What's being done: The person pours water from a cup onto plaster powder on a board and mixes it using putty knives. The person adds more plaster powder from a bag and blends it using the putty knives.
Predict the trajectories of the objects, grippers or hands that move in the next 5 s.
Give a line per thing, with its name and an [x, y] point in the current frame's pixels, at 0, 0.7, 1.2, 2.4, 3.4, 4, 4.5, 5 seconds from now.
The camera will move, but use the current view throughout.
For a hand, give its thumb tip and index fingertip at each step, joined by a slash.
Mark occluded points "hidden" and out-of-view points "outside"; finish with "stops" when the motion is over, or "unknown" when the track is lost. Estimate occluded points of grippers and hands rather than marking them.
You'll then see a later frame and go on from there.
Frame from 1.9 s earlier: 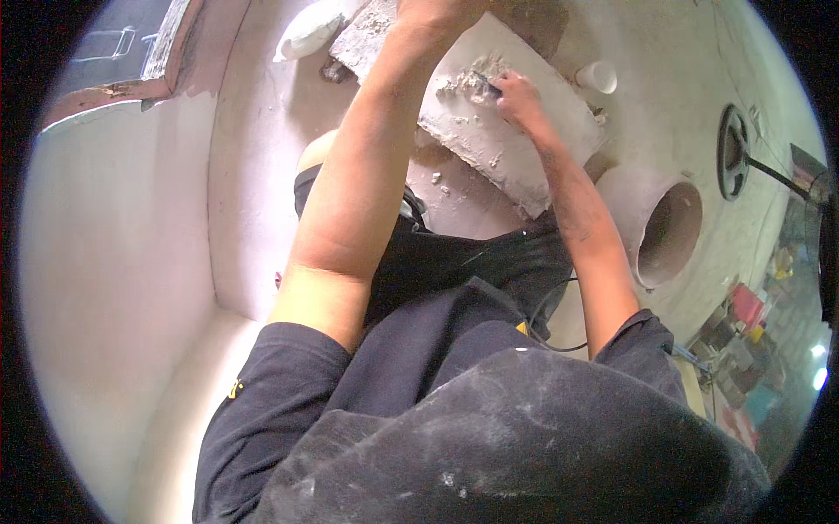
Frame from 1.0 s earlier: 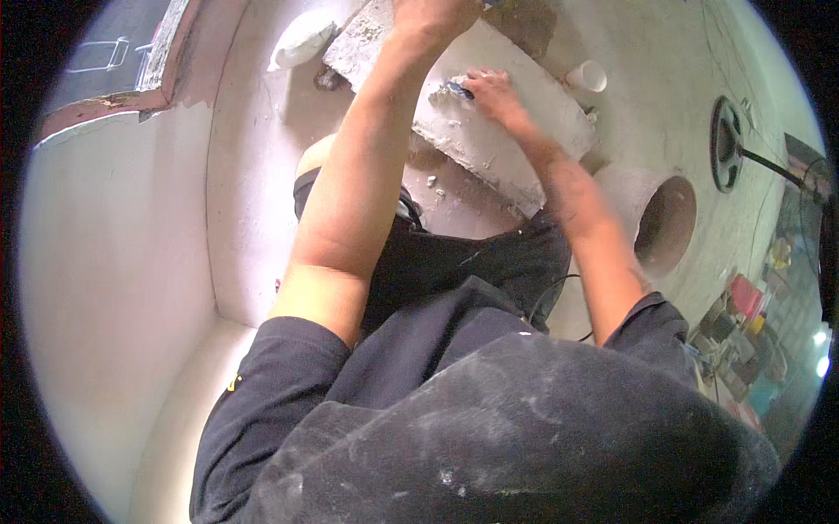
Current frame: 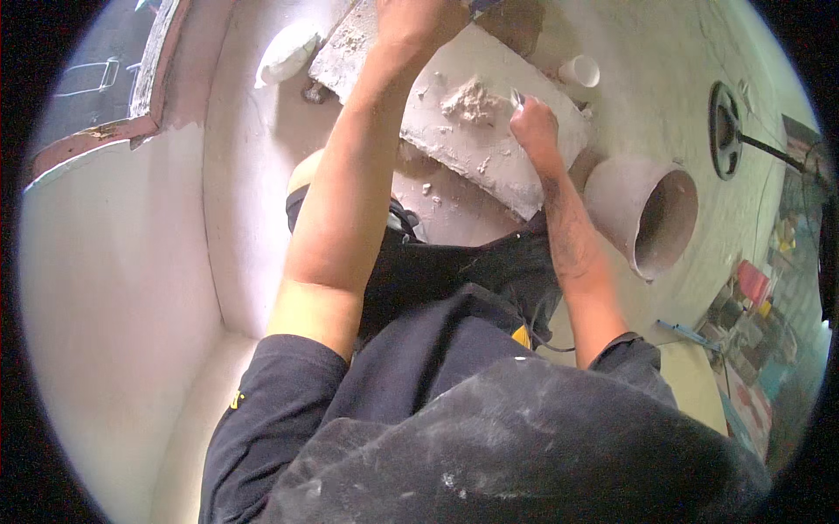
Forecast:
blue putty knife: [516, 101] [467, 101] [473, 85] [477, 81] [515, 91] [513, 139] [529, 114] [534, 140]
dark blue plaster-stained putty knife: [482, 5] [479, 4] [485, 11] [470, 13] [455, 34] [478, 51] [537, 108] [505, 85]
lump of plaster paste: [469, 102] [459, 90] [458, 98] [461, 105] [465, 114] [484, 119] [539, 109] [555, 150]
left hand: outside outside [468, 4]/[459, 5] [449, 10]/[448, 16] [451, 9]/[449, 9] [470, 18]/[467, 13] [527, 87]/[529, 63] [495, 90]/[487, 71]
right hand: [516, 112]/[518, 101] [467, 108]/[468, 95] [483, 86]/[480, 83] [485, 89]/[479, 88] [521, 98]/[524, 95] [536, 134]/[526, 121] [532, 102]/[524, 90] [543, 133]/[537, 120]

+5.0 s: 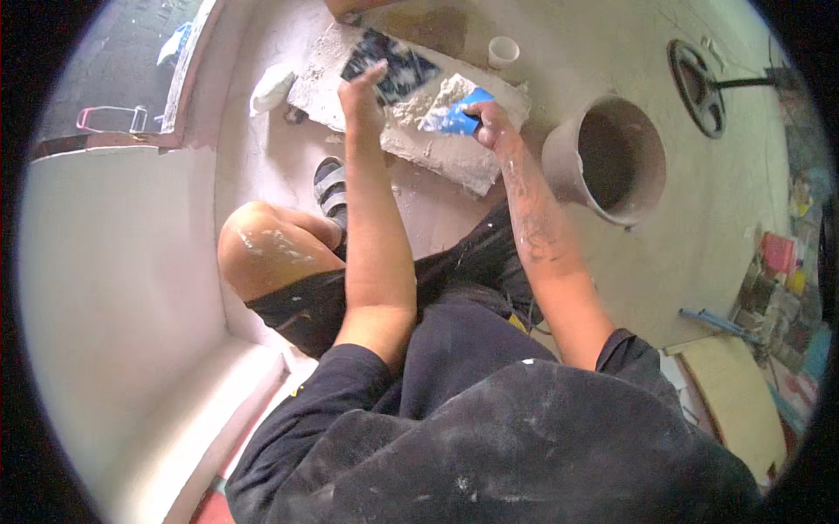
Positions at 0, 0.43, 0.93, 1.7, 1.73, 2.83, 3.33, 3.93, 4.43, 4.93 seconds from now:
blue putty knife: [458, 115] [434, 99] [440, 95] [427, 146] [426, 145] [411, 111] [414, 110] [391, 96] [392, 92] [398, 83]
dark blue plaster-stained putty knife: [391, 65] [411, 99] [393, 100] [336, 111] [335, 113] [351, 128] [363, 132] stops
lump of plaster paste: [439, 97] [402, 96] [347, 98] [347, 98] [347, 98] [361, 110] [379, 111] [380, 110] [394, 107] [413, 117]
left hand: [381, 71]/[375, 61] [410, 100]/[407, 99] [383, 98]/[382, 100] [333, 115]/[324, 114] [331, 116]/[322, 115] [344, 134]/[342, 139] [357, 137]/[354, 140] stops
right hand: [461, 106]/[457, 99] [435, 108]/[435, 97] [446, 106]/[440, 92] [421, 160]/[419, 156] [420, 159]/[418, 154] [422, 109]/[415, 108] [419, 110]/[421, 110] [402, 88]/[397, 91] [402, 88]/[398, 91] [409, 80]/[406, 83]

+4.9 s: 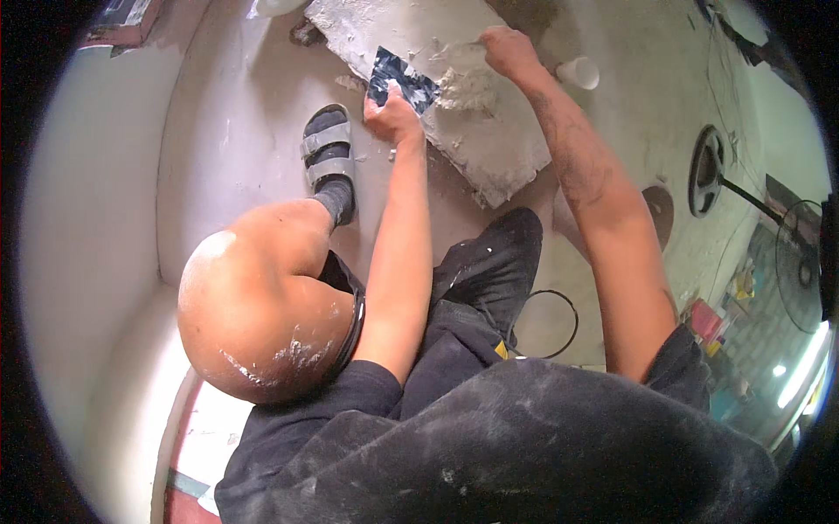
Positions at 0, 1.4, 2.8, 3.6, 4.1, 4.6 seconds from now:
blue putty knife: [469, 43] [467, 86] [464, 129] [484, 94] [473, 82] [498, 73]
dark blue plaster-stained putty knife: [401, 81] [412, 65] [376, 60] [397, 63] [410, 63] [483, 70]
lump of plaster paste: [465, 89] [448, 88] [450, 93] [455, 79] [454, 80] hidden
left hand: [391, 83]/[383, 90] [410, 65]/[398, 59] [360, 58]/[354, 54] [377, 63]/[372, 64] [399, 64]/[387, 70] [473, 66]/[462, 63]
right hand: [485, 49]/[478, 47] [479, 89]/[474, 86] [464, 124]/[474, 121] [490, 97]/[483, 91] [490, 85]/[490, 84] [498, 80]/[505, 71]

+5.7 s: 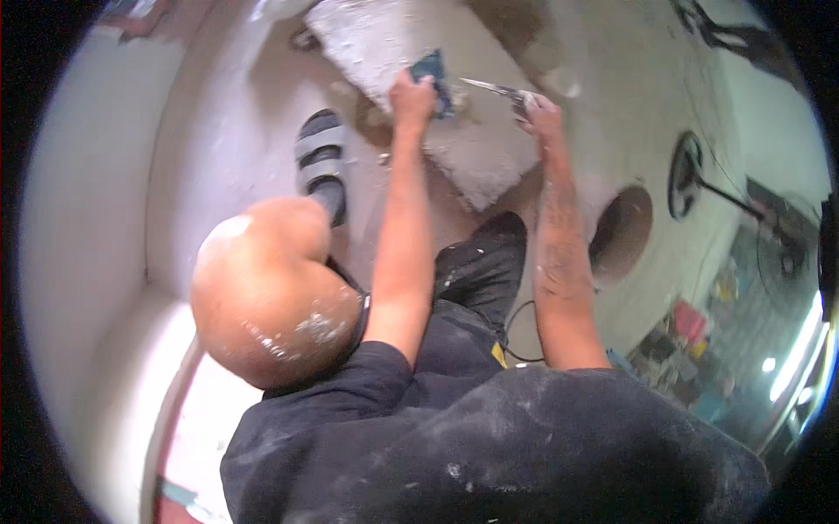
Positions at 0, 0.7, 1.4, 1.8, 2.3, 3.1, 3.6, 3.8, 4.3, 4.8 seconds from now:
blue putty knife: [496, 89] [538, 83] [495, 68] [492, 94] [535, 156] [502, 145] [473, 101] [469, 94] [448, 142] [449, 77]
dark blue plaster-stained putty knife: [434, 81] [447, 83] [476, 73] [458, 71] [479, 59] [462, 78] [459, 97] [430, 79] hidden hidden
lump of plaster paste: [456, 102] [456, 102] [456, 102] [456, 102] [456, 102] [472, 99] [466, 93] [449, 87] [452, 88] [437, 78]
left hand: [440, 77]/[423, 72] [441, 79]/[430, 83] [473, 78]/[469, 75] [453, 82]/[452, 77] [470, 56]/[473, 61] [442, 75]/[468, 68] [439, 81]/[462, 74] [408, 73]/[418, 69] outside outside
right hand: [530, 106]/[528, 98] [552, 89]/[560, 87] [492, 79]/[496, 66] [496, 106]/[503, 88] [538, 164]/[536, 151] [507, 165]/[506, 135] [481, 118]/[476, 98] [483, 104]/[476, 87] [435, 149]/[435, 145] [474, 91]/[469, 78]

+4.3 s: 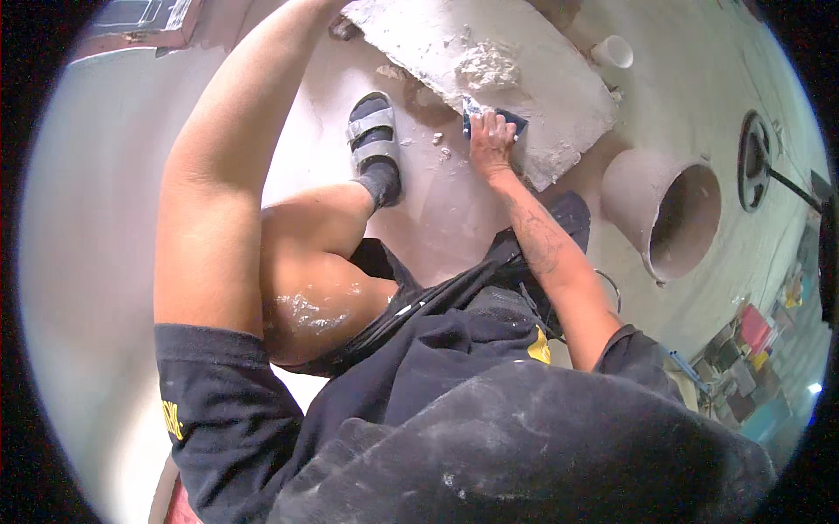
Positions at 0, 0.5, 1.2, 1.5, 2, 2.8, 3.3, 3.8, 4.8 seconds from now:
blue putty knife: [492, 121] [483, 54] [515, 57] [503, 46] [478, 28] [486, 65] [546, 91] [491, 14] [500, 30]
lump of plaster paste: [488, 65] [472, 57] [495, 47] [492, 54] [487, 51] [486, 72] [505, 70] [477, 51] [490, 57]
right hand: [479, 128]/[478, 125] [511, 66]/[503, 54] [512, 59]/[506, 54] [513, 49]/[511, 48] [495, 27]/[478, 29] [509, 61]/[496, 60] [549, 77]/[558, 81] [500, 29]/[505, 21] [517, 35]/[511, 33]

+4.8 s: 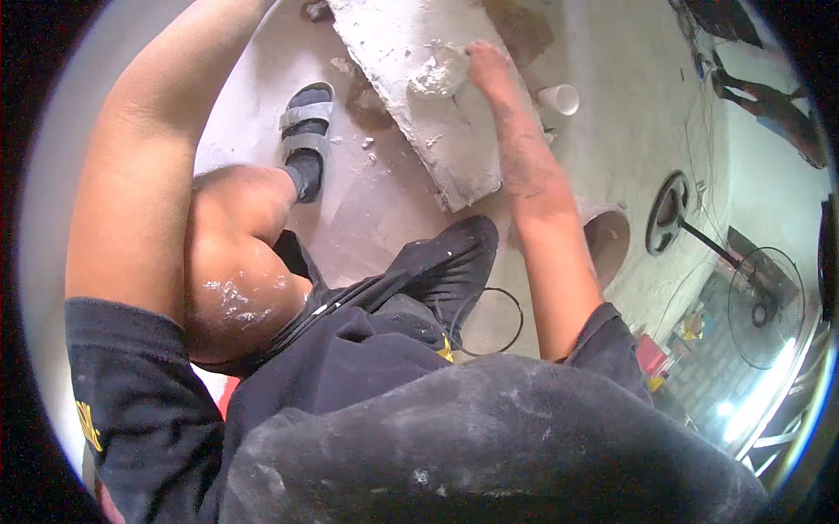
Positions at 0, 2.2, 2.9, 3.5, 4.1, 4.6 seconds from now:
blue putty knife: [459, 51] [460, 70] [453, 106] [447, 88] [460, 80] [461, 79]
lump of plaster paste: [439, 73] [421, 79] [438, 83] [426, 67] [421, 70] [425, 77]
right hand: [473, 59]/[468, 56] [478, 74]/[468, 71] [453, 105]/[460, 105] [454, 87]/[453, 83] [480, 83]/[470, 76] [487, 78]/[470, 70]

